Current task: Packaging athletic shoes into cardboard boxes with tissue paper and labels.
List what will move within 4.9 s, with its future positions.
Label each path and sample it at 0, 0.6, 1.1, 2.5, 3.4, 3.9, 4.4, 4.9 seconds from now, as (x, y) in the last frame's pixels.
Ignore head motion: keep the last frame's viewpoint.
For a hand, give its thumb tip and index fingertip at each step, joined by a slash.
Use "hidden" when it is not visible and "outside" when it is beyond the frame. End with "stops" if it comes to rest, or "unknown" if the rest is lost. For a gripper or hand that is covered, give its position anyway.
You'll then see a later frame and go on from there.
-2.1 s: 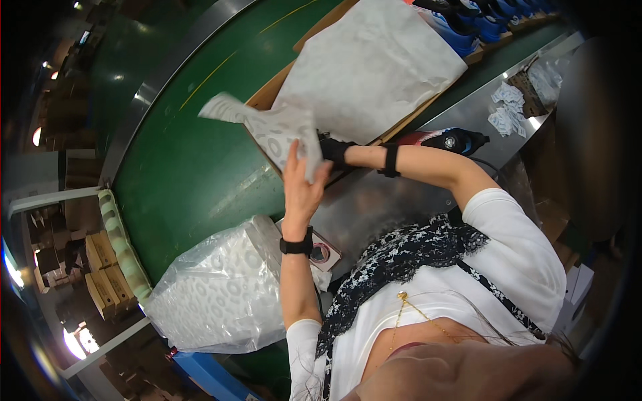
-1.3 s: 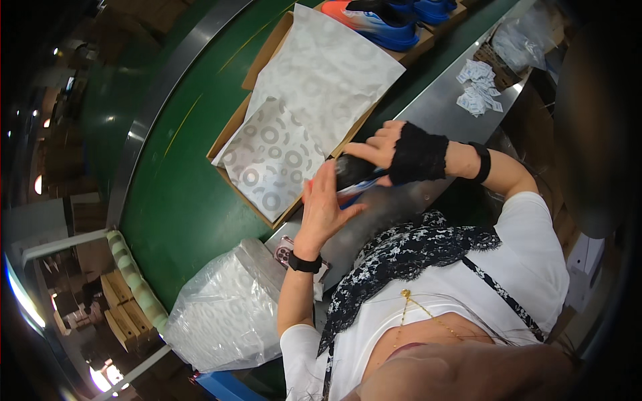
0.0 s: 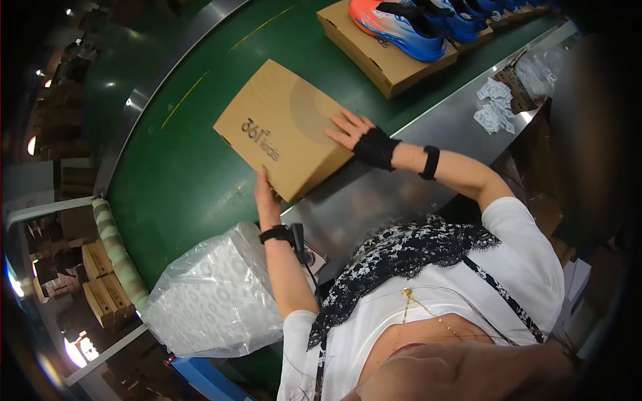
brown cardboard shoe box: (286, 128) (188, 284) hidden hidden hidden hidden hidden hidden
brown cardboard shoe box: (386, 60) (386, 60) (386, 60) (371, 45) (337, 81) (330, 103) (324, 102) (262, 96)
blue and orange sneaker: (398, 28) (398, 28) (411, 44) (376, 214) stops
blue and orange sneaker: (426, 15) (426, 15) (423, 14) (402, 172) (380, 180) stops
patterned white tissue sheet: hidden hidden hidden hidden hidden (228, 286) (220, 285) (220, 185)
small white desiccant packet: hidden hidden hidden hidden hidden (343, 109) (303, 138) hidden
left hand: (263, 170)/(272, 170) (203, 278)/(207, 254) (217, 318)/(212, 308) (384, 165)/(370, 155) (331, 162)/(323, 156) (222, 286)/(218, 288) (194, 303)/(201, 305) (266, 115)/(246, 102)
right hand: (348, 142)/(329, 131) (403, 65)/(398, 45) (409, 44)/(407, 20) (347, 94)/(347, 86) (457, 131)/(459, 129) (357, 110)/(350, 98) (342, 152)/(335, 151) (304, 109)/(311, 66)

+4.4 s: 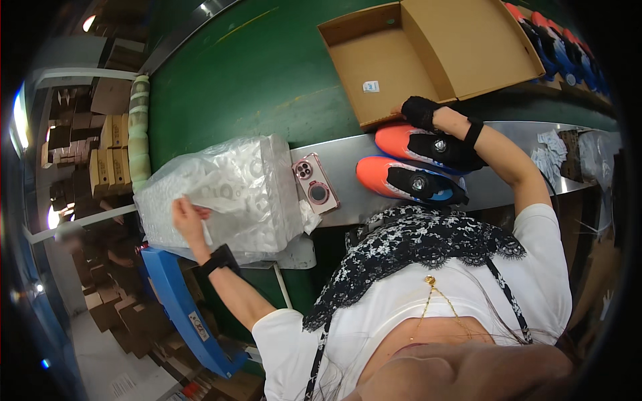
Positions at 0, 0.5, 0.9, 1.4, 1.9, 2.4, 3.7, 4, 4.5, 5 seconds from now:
brown cardboard shoe box: (406, 65) (360, 18) (360, 18) (360, 18) (360, 18) (360, 18) (360, 18) (360, 18) (360, 18) (389, 78)
blue and orange sneaker: (411, 182) (411, 182) (411, 182) (411, 182) (411, 182) (361, 172) (348, 139) hidden hidden hidden
blue and orange sneaker: (426, 146) (426, 146) (426, 146) (426, 146) (426, 146) (426, 146) (426, 146) (426, 146) (405, 144) (354, 64)
patterned white tissue sheet: (221, 190) (283, 69) (401, 44) (426, 83) (412, 79) (407, 79) (423, 47) (416, 52) (441, 25) (441, 25)
left hand: (185, 196)/(192, 202) (367, 21)/(349, 7) (354, 82)/(340, 55) (269, 105)/(256, 116) (243, 96)/(233, 92) (247, 97)/(225, 95) (357, 107)/(347, 74) (376, 115)/(369, 91) (403, 164)/(404, 123) (341, 61)/(358, 64)
right hand: (402, 118)/(396, 114) (399, 43)/(417, 17) (550, 42)/(578, 61) (557, 68)/(584, 86) (528, 100)/(557, 97) (421, 207)/(429, 197) (368, 129)/(368, 117) (439, 118)/(443, 90) (439, 160)/(415, 123) (430, 116)/(431, 116)

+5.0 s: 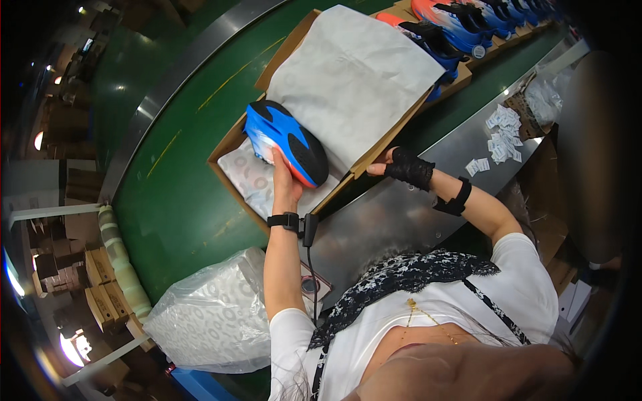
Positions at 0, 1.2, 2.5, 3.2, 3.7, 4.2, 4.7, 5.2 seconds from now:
brown cardboard shoe box: (321, 145) (308, 140) hidden hidden hidden hidden hidden hidden
brown cardboard shoe box: (453, 82) (453, 82) (453, 82) (375, 62) (352, 103) (352, 124) stops
blue and orange sneaker: (421, 50) (421, 50) (368, 146) (378, 235) stops
blue and orange sneaker: (439, 42) (439, 42) (421, 133) (384, 205) (368, 206) stops
patterned white tissue sheet: hidden hidden hidden hidden hidden hidden (228, 300) (231, 314)
small white desiccant packet: hidden hidden hidden hidden hidden (450, 163) (393, 125) (301, 145)
left hand: (273, 148)/(290, 141) (280, 178)/(288, 172) (219, 315)/(216, 302) (374, 192)/(366, 190) (349, 186)/(339, 185) (302, 212)/(295, 206) (236, 303)/(229, 310) (203, 324)/(207, 325)
right hand: (370, 170)/(372, 165) (366, 157)/(346, 149) (402, 158)/(401, 126) (358, 123)/(358, 115) (444, 98)/(444, 69) (452, 157)/(456, 154) (408, 121)/(403, 114) (362, 173)/(354, 170)

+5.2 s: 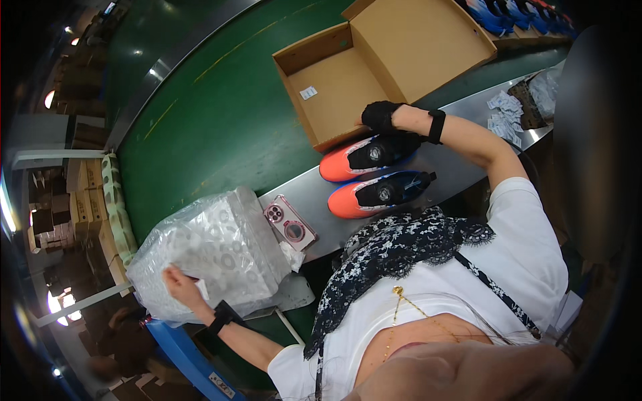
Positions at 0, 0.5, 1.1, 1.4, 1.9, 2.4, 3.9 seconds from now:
brown cardboard shoe box: (361, 80) (354, 109) stops
blue and orange sneaker: (379, 193) (379, 193) (379, 193) (379, 193) (379, 193) (379, 193) (355, 68)
patterned white tissue sheet: (206, 261) (247, 111) (391, 74) (386, 61) (344, 52) (357, 74) (296, 101)
left hand: (175, 266)/(179, 269) (298, 80)/(284, 65) (311, 152)/(286, 110) (299, 133)/(297, 108) (241, 141)/(245, 117) (244, 138)/(230, 147) (195, 148)/(210, 155)
right hand: (369, 130)/(362, 127) (339, 89)/(347, 66) (523, 31)/(536, 43) (520, 18)/(527, 30) (511, 19)/(521, 30) (516, 42)/(536, 59) (364, 76)/(366, 77)

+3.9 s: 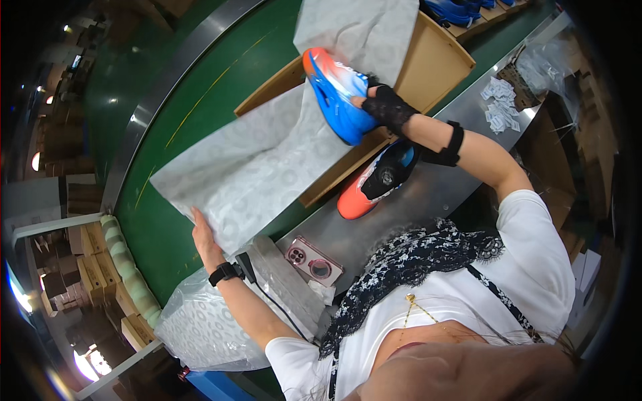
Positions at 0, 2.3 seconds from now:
patterned white tissue sheet: (286, 140) (322, 103)
left hand: (195, 206)/(211, 208) (333, 191)/(322, 196)
right hand: (351, 103)/(352, 102) (408, 198)/(407, 164)

